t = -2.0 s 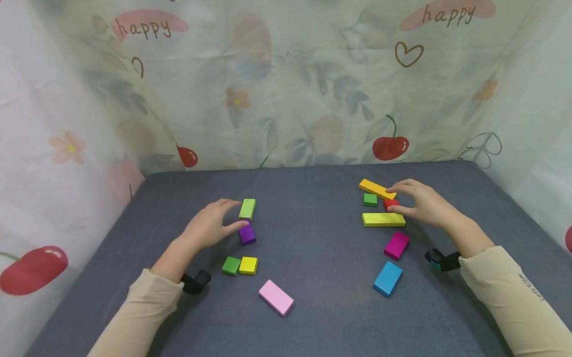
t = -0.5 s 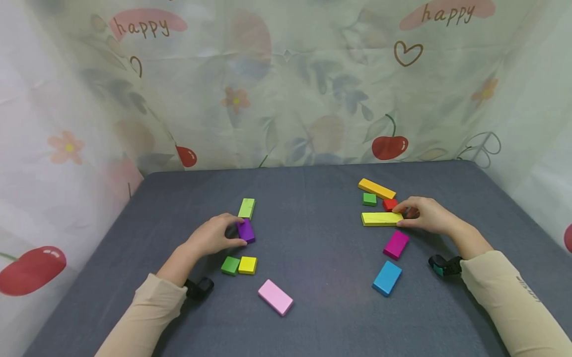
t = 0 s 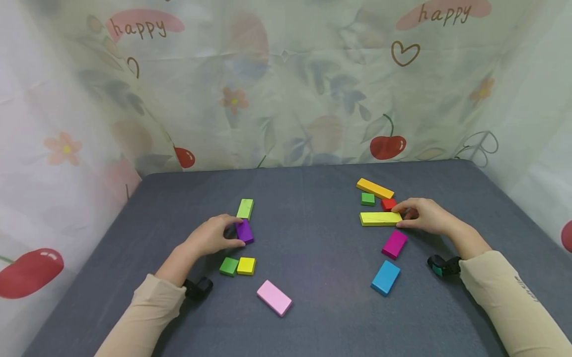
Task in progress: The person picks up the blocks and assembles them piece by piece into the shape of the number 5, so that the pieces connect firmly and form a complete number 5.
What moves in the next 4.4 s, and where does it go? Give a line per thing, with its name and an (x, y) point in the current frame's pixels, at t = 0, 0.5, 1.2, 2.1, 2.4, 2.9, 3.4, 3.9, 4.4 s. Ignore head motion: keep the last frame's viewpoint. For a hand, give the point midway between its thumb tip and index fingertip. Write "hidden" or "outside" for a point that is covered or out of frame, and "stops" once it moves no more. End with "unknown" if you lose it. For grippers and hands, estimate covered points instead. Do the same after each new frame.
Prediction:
long yellow block: (381, 219) (381, 219) (378, 214) (353, 207) (346, 206) (337, 206) (331, 206) (323, 204) (318, 199)
right hand: (391, 219) (390, 218) (388, 214) (365, 206) (359, 206) (349, 205) (343, 204) (334, 202) (328, 198)

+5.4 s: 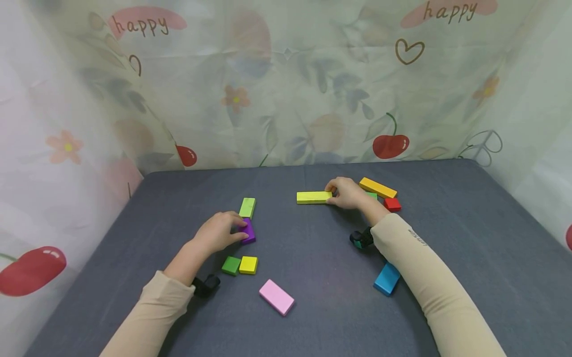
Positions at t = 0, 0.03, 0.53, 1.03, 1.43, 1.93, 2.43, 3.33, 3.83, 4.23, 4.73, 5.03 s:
purple block: (248, 232) (248, 232) (248, 232) (248, 232) (248, 231) (247, 230) (246, 228) (260, 218) (282, 211) (287, 208) (290, 204) (292, 203)
left hand: (248, 230) (248, 230) (249, 230) (248, 230) (249, 231) (251, 230) (249, 229) (264, 219) (284, 211) (289, 208) (292, 205) (294, 205)

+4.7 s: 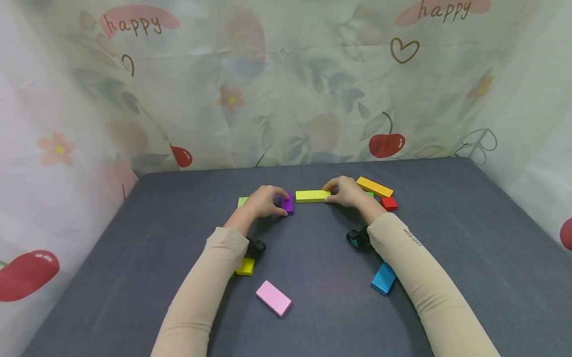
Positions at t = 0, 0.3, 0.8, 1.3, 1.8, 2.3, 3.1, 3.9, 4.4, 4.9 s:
small green square block: (369, 195) (369, 195) (369, 195) (369, 195) (369, 195) (369, 195) (369, 195) (366, 198) (365, 197) (357, 197)
right hand: (322, 194) (323, 195) (323, 194) (322, 194) (323, 194) (324, 192) (357, 190) (364, 197) (362, 196) (354, 196)

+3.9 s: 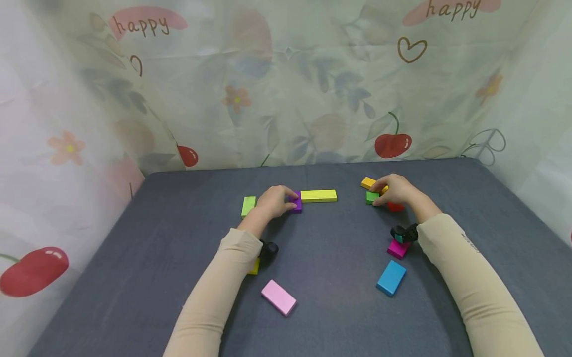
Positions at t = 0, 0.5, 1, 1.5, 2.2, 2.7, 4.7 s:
small green square block: (372, 198) (371, 197) (363, 197) (355, 197) (345, 196) stops
right hand: (369, 197) (367, 196) (359, 196) (351, 195) (343, 194) stops

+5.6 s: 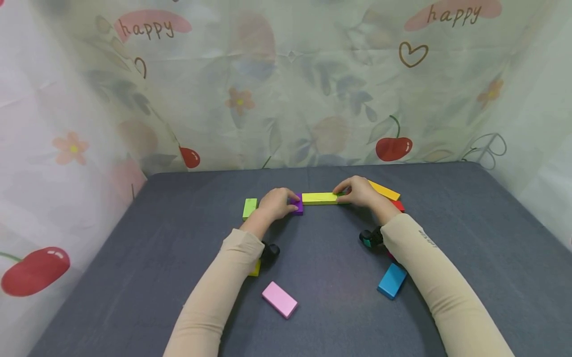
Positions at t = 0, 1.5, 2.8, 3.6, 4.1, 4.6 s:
light green rectangular block: (249, 208) (250, 208) (261, 212) (276, 218) (285, 221) (293, 223)
left hand: (298, 203) (254, 210) (264, 213) (278, 219) (288, 222) (296, 224)

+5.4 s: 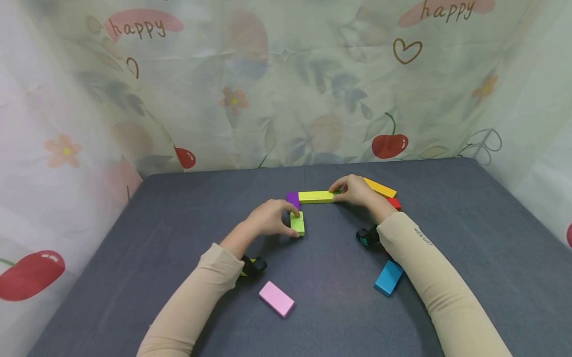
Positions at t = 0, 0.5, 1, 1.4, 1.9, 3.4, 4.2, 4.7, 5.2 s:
left hand: (299, 224) (297, 225) (297, 227) (295, 226) (293, 229) (291, 212) (296, 210) (297, 210) (297, 215)
right hand: (328, 195) (330, 195) (330, 195) (330, 195) (330, 195) (330, 195) (330, 195) (330, 195) (350, 186)

